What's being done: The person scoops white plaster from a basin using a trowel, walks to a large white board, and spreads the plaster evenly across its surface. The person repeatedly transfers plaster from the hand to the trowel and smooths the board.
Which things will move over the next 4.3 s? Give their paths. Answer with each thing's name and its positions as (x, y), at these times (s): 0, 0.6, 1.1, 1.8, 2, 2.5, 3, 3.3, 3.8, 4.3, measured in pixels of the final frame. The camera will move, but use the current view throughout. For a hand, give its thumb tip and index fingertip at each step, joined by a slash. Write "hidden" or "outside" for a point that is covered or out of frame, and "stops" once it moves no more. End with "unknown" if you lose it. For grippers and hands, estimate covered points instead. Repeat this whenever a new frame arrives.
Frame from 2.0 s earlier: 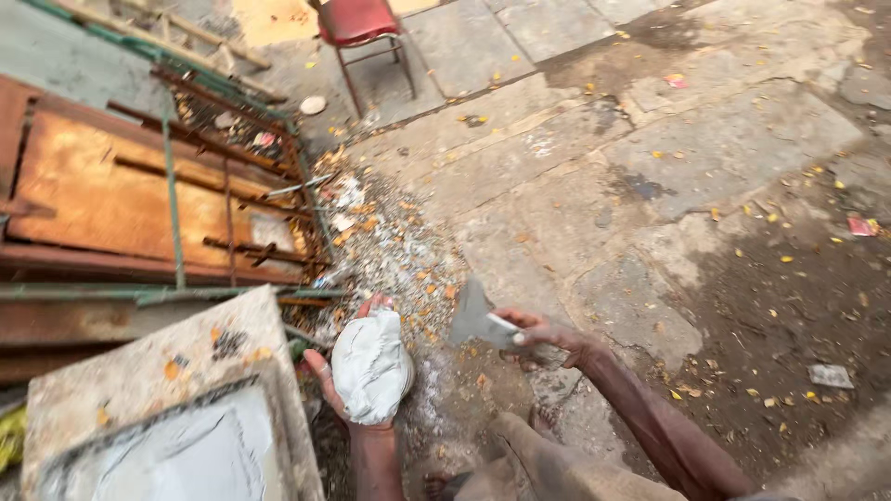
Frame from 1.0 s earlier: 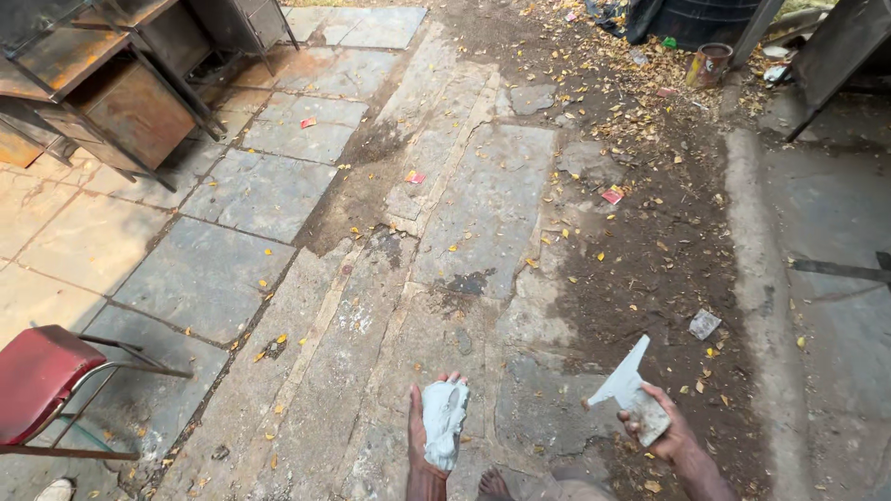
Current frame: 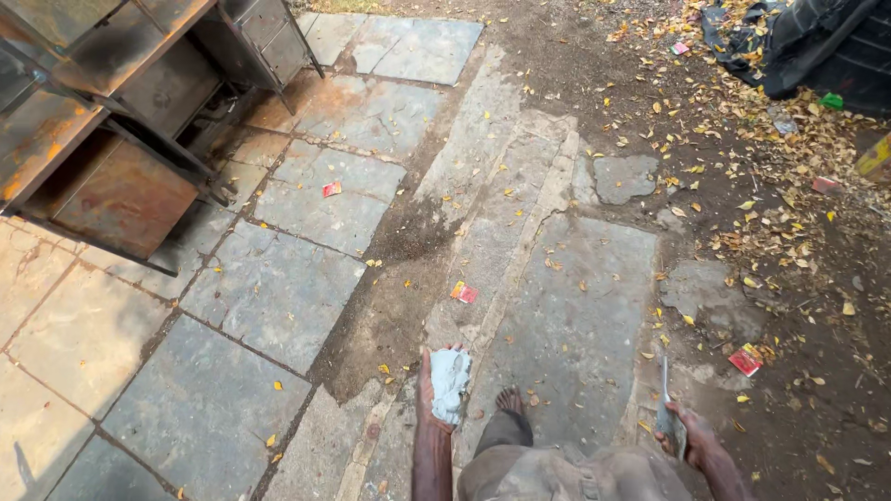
wide flat trowel: (667, 413) (606, 167) (575, 41) outside outside outside outside outside outside outside
lump of white plaster: (448, 384) (455, 114) (451, 7) outside outside outside outside outside outside outside
left hand: (421, 352)/(445, 349) (435, 90)/(457, 92) outside outside outside outside outside outside outside outside
right hand: (661, 395)/(659, 405) (605, 179)/(604, 188) (573, 30)/(577, 36) outside outside outside outside outside outside outside

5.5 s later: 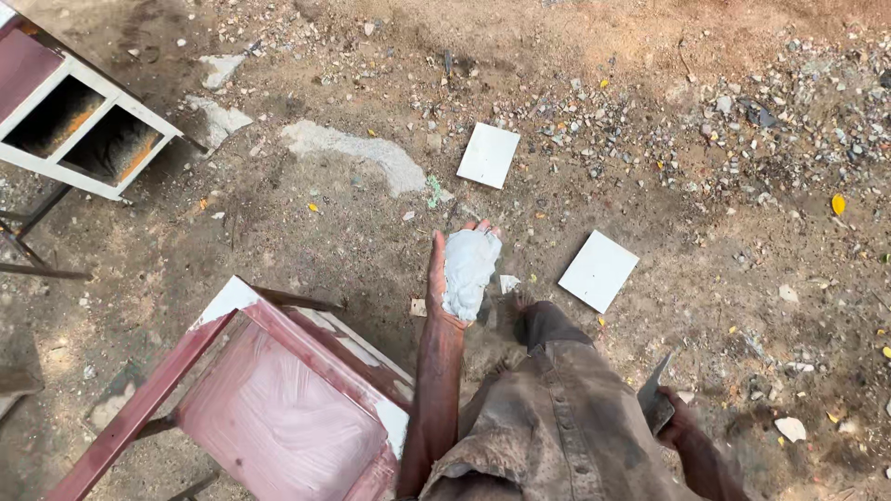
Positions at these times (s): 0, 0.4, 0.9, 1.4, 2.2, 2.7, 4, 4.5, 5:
wide flat trowel: (654, 397) (583, 170) (517, 21) outside outside outside outside outside outside
lump of white plaster: (469, 271) (395, 108) outside outside outside outside outside outside outside
left hand: (433, 238)/(474, 225) (357, 72)/(392, 71) outside outside outside outside outside outside outside
right hand: (650, 371)/(633, 383) (577, 150)/(571, 170) outside/(508, 28) outside outside outside outside outside outside

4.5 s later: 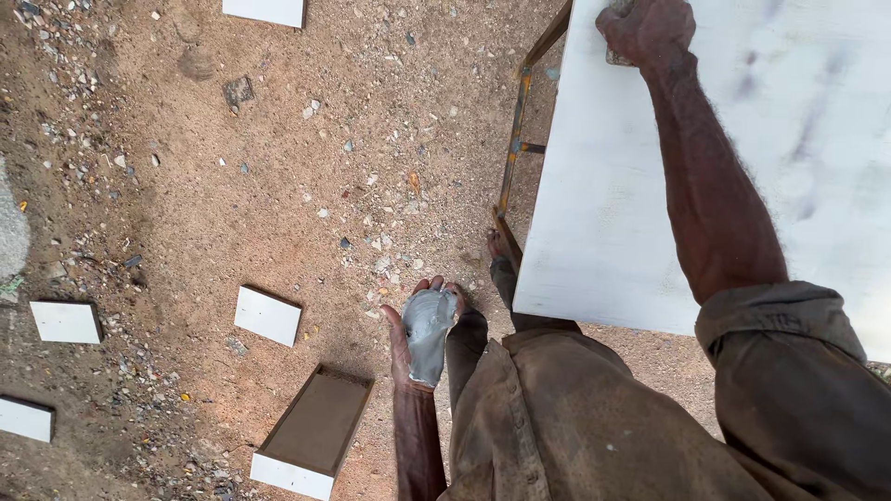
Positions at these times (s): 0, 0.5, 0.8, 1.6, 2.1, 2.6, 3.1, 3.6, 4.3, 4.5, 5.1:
wide flat trowel: (617, 19) (624, 39) (605, 112) (543, 259) (532, 288) (541, 326) (616, 305) (714, 1) (689, 20) (670, 103) (568, 282)
lump of white plaster: (427, 334) (417, 337) (408, 341) (375, 381) (378, 380) (442, 337) (466, 268) (441, 332) (442, 331) (435, 330) (375, 375)
left hand: (379, 309)/(424, 282) (372, 313)/(417, 286) (365, 311)/(411, 289) (334, 355)/(382, 326) (337, 358)/(383, 331) (409, 312)/(456, 287) (408, 216)/(503, 207) (396, 299)/(444, 274) (395, 302)/(445, 275) (390, 300)/(439, 274) (325, 349)/(385, 322)
right hand: (600, 4)/(613, 4) (590, 38)/outside (570, 134)/(608, 81) (509, 282)/(550, 249) (493, 310)/(532, 280) (536, 374)/(554, 318) (622, 336)/(617, 280) (678, 7)/outside (648, 47)/outside (631, 128)/(674, 71) (530, 305)/(575, 273)

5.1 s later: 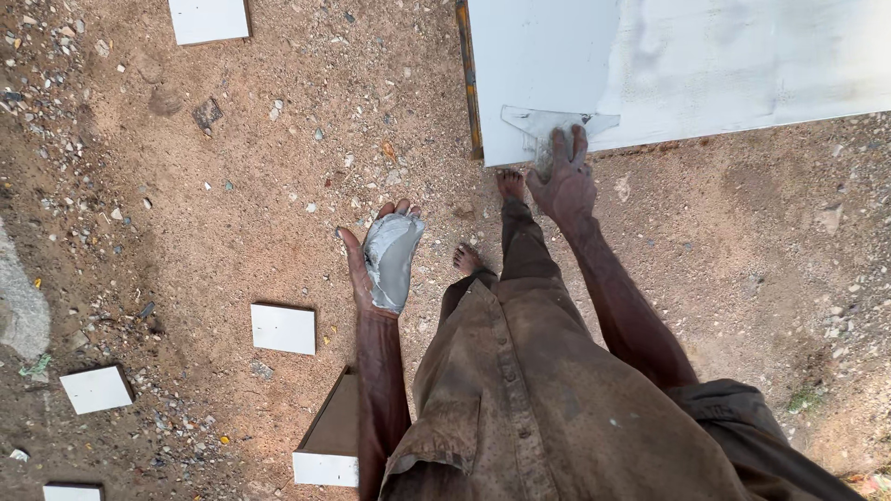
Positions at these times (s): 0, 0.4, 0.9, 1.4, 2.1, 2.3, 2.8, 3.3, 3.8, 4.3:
wide flat trowel: (557, 135) (521, 171) (512, 164) (478, 194) (573, 101) (526, 80) (612, 79) outside outside outside
lump of white plaster: (393, 259) (378, 256) (424, 163) (439, 160) (545, 53) (496, 70) (502, 22) outside (483, 176) (497, 168)
left hand: (336, 235)/(389, 207) (318, 233)/(371, 201) (363, 132)/(451, 95) (388, 73)/(466, 4) (313, 26)/(379, 2) (408, 38)/(490, 11) outside outside (446, 134)/(484, 121) (456, 128)/(493, 117)
right hand: (528, 173)/(561, 124) (492, 210)/(526, 162) (535, 186)/(501, 135) (536, 168)/(460, 192) (614, 133)/(543, 94) (536, 154)/(538, 51) (610, 124)/(609, 47) (675, 4)/outside outside outside

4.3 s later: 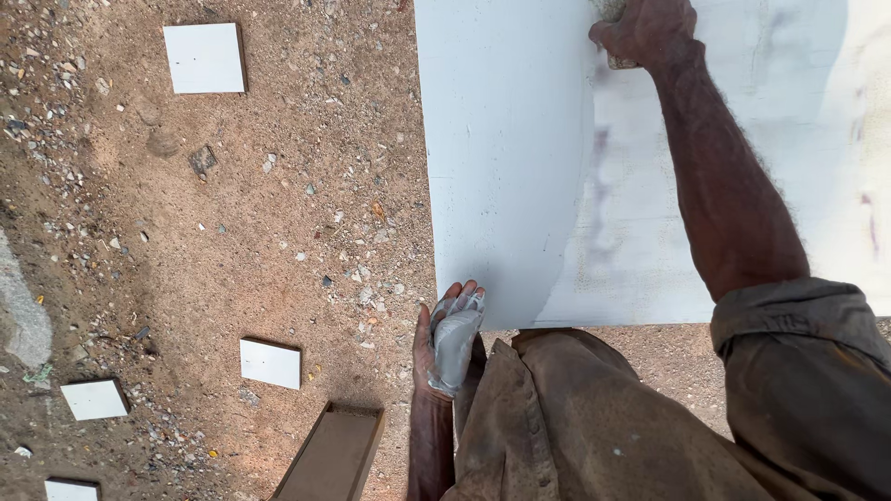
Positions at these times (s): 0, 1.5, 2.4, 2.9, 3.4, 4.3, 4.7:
wide flat trowel: (613, 17) (499, 354) (695, 105) (663, 15) (596, 152) (512, 326) (419, 387)
lump of white plaster: (454, 347) (389, 379) (681, 67) hidden hidden hidden hidden
left hand: (418, 307)/(457, 286) (363, 350)/(408, 316) (421, 257)/(459, 234) (444, 297)/(476, 275) (441, 302)/(473, 276) (372, 367)/(405, 343) (388, 291)/(438, 296)
right hand: (580, 30)/outside (493, 381)/(499, 330) (697, 126)/(697, 72) (647, 27)/(667, 19) unknown

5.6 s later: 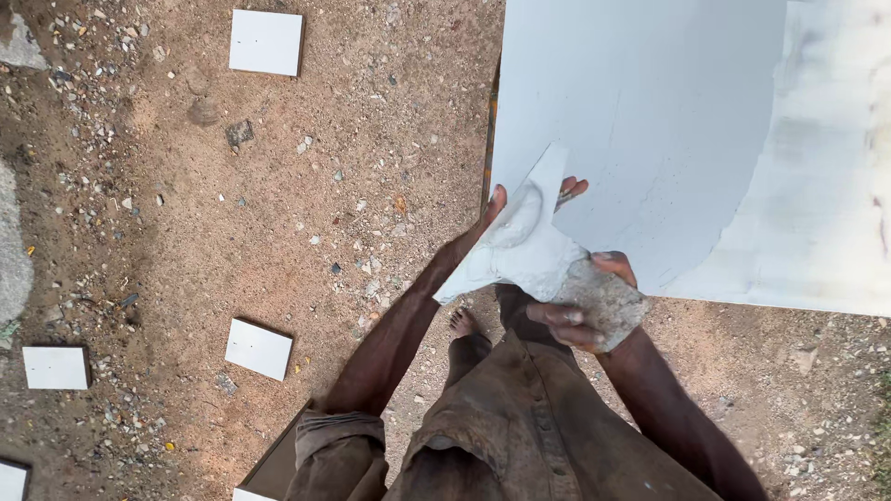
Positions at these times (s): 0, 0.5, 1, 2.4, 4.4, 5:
wide flat trowel: (543, 259) (548, 15) (539, 22) (439, 321) outside (587, 239)
lump of white plaster: (517, 217) hidden hidden hidden (386, 274) (405, 254)
left hand: (481, 180)/(533, 169) (386, 278)/(414, 264) (399, 296)/(421, 285) (410, 249)/(478, 232) (322, 245)/(364, 211) (348, 207)/(417, 180)
right hand: (602, 248)/(532, 240) (528, 39)/outside (512, 19)/(539, 5) (450, 377)/(453, 319) (439, 12)/outside (603, 246)/(587, 243)

